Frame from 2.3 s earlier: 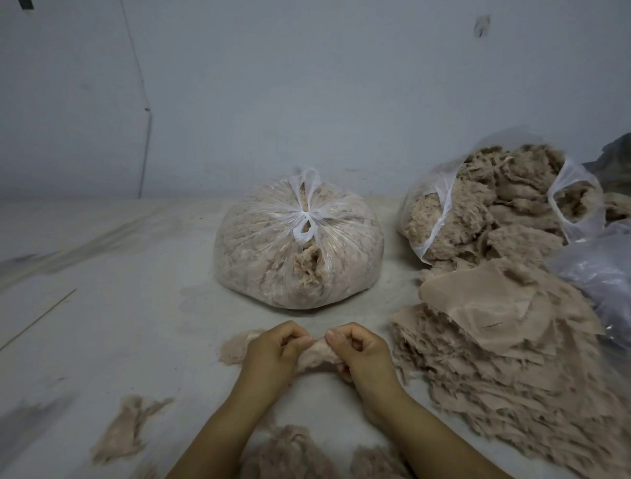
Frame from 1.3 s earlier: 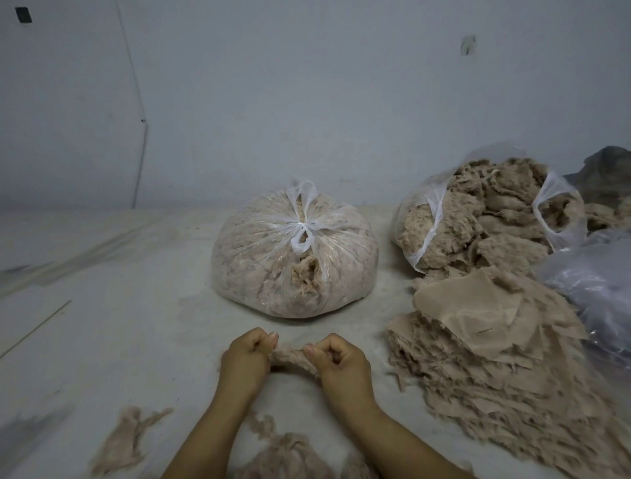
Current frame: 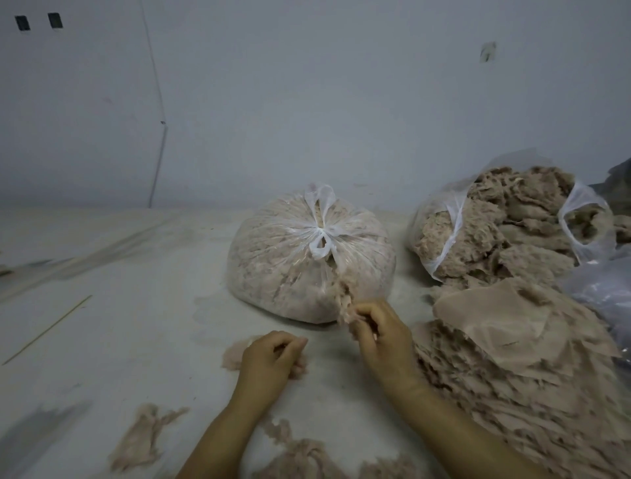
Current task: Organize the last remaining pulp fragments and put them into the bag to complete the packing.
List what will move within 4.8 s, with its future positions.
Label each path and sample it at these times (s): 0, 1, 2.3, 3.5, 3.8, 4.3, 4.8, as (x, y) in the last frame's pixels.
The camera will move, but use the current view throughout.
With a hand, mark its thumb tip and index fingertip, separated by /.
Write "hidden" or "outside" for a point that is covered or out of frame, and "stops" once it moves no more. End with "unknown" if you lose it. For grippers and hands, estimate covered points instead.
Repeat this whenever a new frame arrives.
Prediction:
beige pulp fragment: (294, 363) (275, 355) stops
beige pulp fragment: (346, 306) (333, 366) (332, 381) (340, 398) (341, 399) (335, 399) (341, 376)
left hand: (301, 338)/(303, 351) (320, 357)/(309, 366) (329, 350)/(335, 364) (339, 354)/(349, 378) (351, 360)/(345, 369) (333, 351)/(333, 376) (301, 332)/(319, 353)
right hand: (351, 313)/(348, 319) (333, 402)/(347, 394) (342, 364)/(349, 377) (340, 364)/(343, 368) (339, 372)/(341, 377) (333, 371)/(343, 379) (352, 351)/(361, 363)

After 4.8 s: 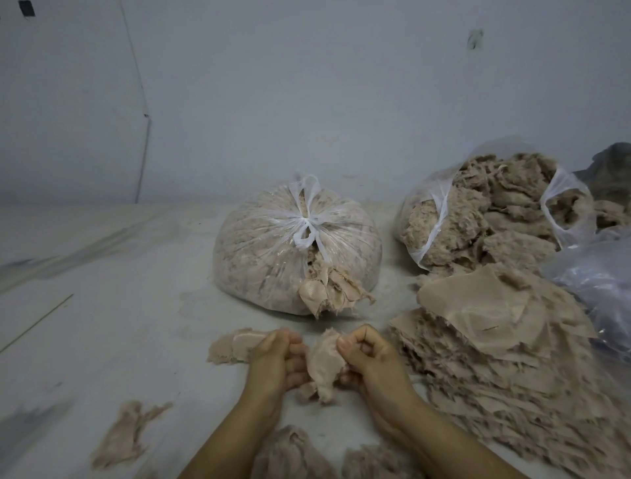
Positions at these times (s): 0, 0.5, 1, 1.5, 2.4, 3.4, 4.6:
beige pulp fragment: (324, 363) (326, 364) (333, 379) (314, 373) (333, 353) (341, 368) (331, 373)
left hand: (286, 322)/(304, 342) (319, 347)/(323, 343) (336, 360)/(330, 345) (311, 338)/(316, 335) (317, 339)/(313, 359) (327, 337)/(354, 357) (326, 344)/(319, 370)
right hand: (335, 339)/(344, 350) (340, 333)/(343, 341) (349, 329)/(349, 339) (349, 337)/(359, 337) (343, 338)/(347, 351) (335, 341)/(347, 332) (336, 347)/(337, 352)

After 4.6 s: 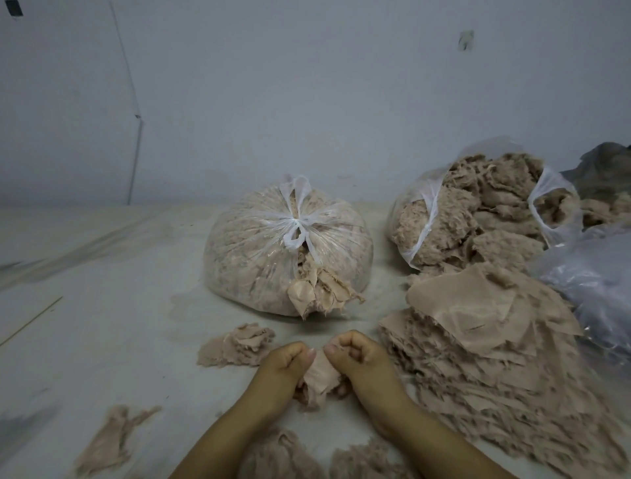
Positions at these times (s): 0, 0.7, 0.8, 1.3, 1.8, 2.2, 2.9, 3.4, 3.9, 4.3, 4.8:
beige pulp fragment: (319, 376) (277, 353) (267, 359) (257, 353) (245, 346) stops
beige pulp fragment: (314, 292) (314, 292) (314, 292) (312, 293) (320, 368) (328, 369) (323, 376) (321, 372) (330, 374) (317, 360) (329, 380)
left hand: (315, 347)/(308, 372) (270, 329)/(280, 334) (263, 332)/(263, 326) (282, 330)/(283, 330) (312, 343)/(313, 335) (328, 359)/(333, 366) (329, 353)/(336, 361) (317, 355)/(324, 367) (324, 359)/(334, 372) (306, 349)/(314, 359) (322, 359)/(327, 378)
right hand: (325, 349)/(327, 354) (340, 334)/(347, 354) (340, 325)/(341, 337) (314, 303)/(314, 306) (334, 367)/(332, 377) (335, 350)/(333, 356) (328, 350)/(329, 349) (332, 349)/(333, 350) (319, 348)/(321, 358) (336, 342)/(340, 348) (325, 352)/(332, 357)

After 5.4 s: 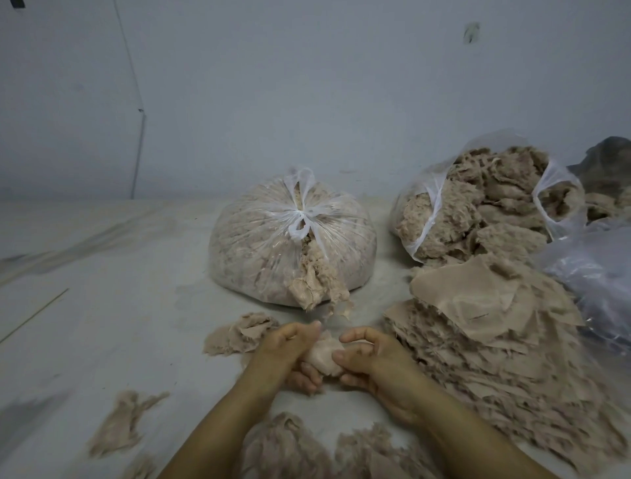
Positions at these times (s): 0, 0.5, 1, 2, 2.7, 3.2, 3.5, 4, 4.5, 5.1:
beige pulp fragment: (324, 356) (324, 370) (333, 374) (329, 372) (315, 359) (304, 355) (272, 349) (265, 342) stops
beige pulp fragment: hidden hidden hidden hidden (336, 289) (336, 289) (335, 289) (334, 381) (344, 359) (328, 359)
left hand: (323, 328)/(321, 342) (322, 335)/(326, 354) (339, 358)/(337, 370) (348, 364)/(339, 380) (309, 333)/(318, 354) (300, 332)/(304, 346) (261, 328)/(246, 304) (335, 344)/(321, 318) (336, 363)/(337, 344) (329, 338)/(334, 337)
right hand: (330, 359)/(337, 341) (324, 354)/(326, 359) (329, 354)/(332, 354) (342, 346)/(342, 348) (331, 353)/(330, 358) (337, 341)/(337, 342) (329, 289)/(345, 286) (332, 377)/(338, 385) (354, 339)/(350, 347) (343, 349)/(341, 358)

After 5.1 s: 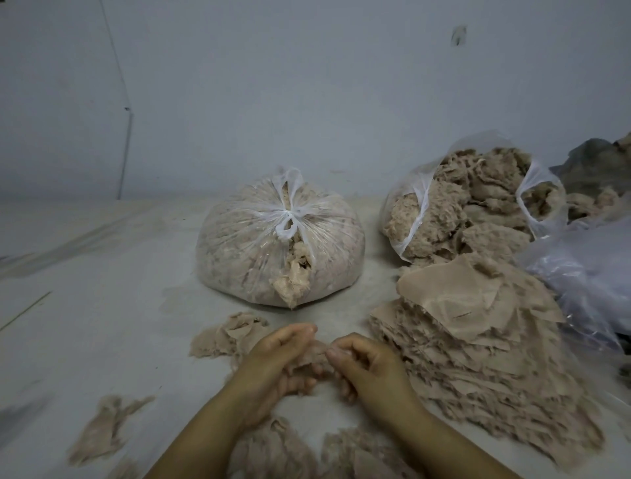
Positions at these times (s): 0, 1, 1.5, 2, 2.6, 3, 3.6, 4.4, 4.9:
beige pulp fragment: (314, 359) (328, 358) (335, 364) (338, 367) (335, 360) (349, 343) (330, 368) (312, 356) (307, 347)
left hand: (315, 339)/(321, 337) (336, 362)/(330, 345) (324, 350)/(325, 342) (337, 368)/(332, 330) (326, 338)/(328, 362) (315, 350)/(320, 364) (329, 350)/(330, 363) (309, 334)/(309, 349) (289, 326)/(297, 336)
right hand: (329, 349)/(327, 358) (339, 339)/(339, 353) (333, 363)/(334, 346) (335, 344)/(335, 354) (336, 339)/(333, 347) (355, 323)/(355, 340) (334, 336)/(340, 354) (317, 367)/(329, 342) (349, 334)/(340, 348)

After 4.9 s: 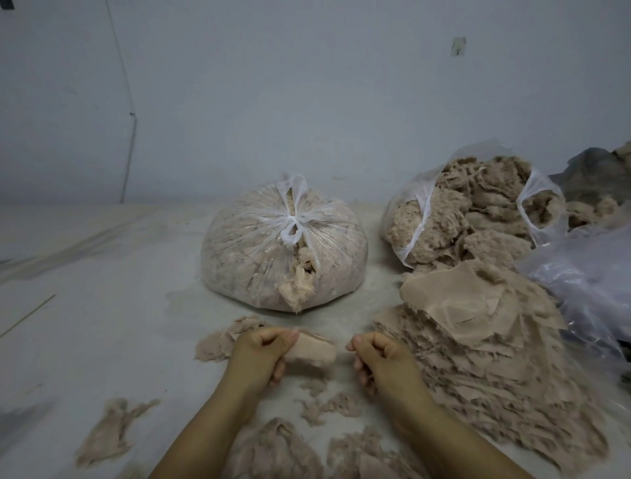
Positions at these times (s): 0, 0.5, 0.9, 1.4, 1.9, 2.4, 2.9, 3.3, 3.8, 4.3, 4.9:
beige pulp fragment: (312, 351) (283, 348) (270, 345) (251, 341) stops
long beige pulp fragment: (297, 291) (292, 293) (321, 323) (315, 334) (318, 357) (318, 349) (316, 345) (333, 356) (336, 370) (326, 363) (338, 355)
left hand: (294, 330)/(301, 340) (281, 334)/(287, 332) (302, 329)/(296, 314) (317, 346)/(326, 339) (341, 384)/(338, 371) (330, 362)/(336, 355) (324, 348)/(326, 348) (313, 337)/(326, 347) (346, 383)/(346, 399) (303, 367)/(332, 360) (301, 353)/(310, 343)
right hand: (353, 338)/(345, 352) (302, 297)/(304, 306) (334, 342)/(339, 354) (321, 358)/(335, 363) (324, 354)/(318, 365) (331, 333)/(317, 349) (324, 365)/(329, 365) (342, 344)/(329, 363) (337, 334)/(335, 338) (327, 343)/(329, 358) (338, 359)/(339, 342)

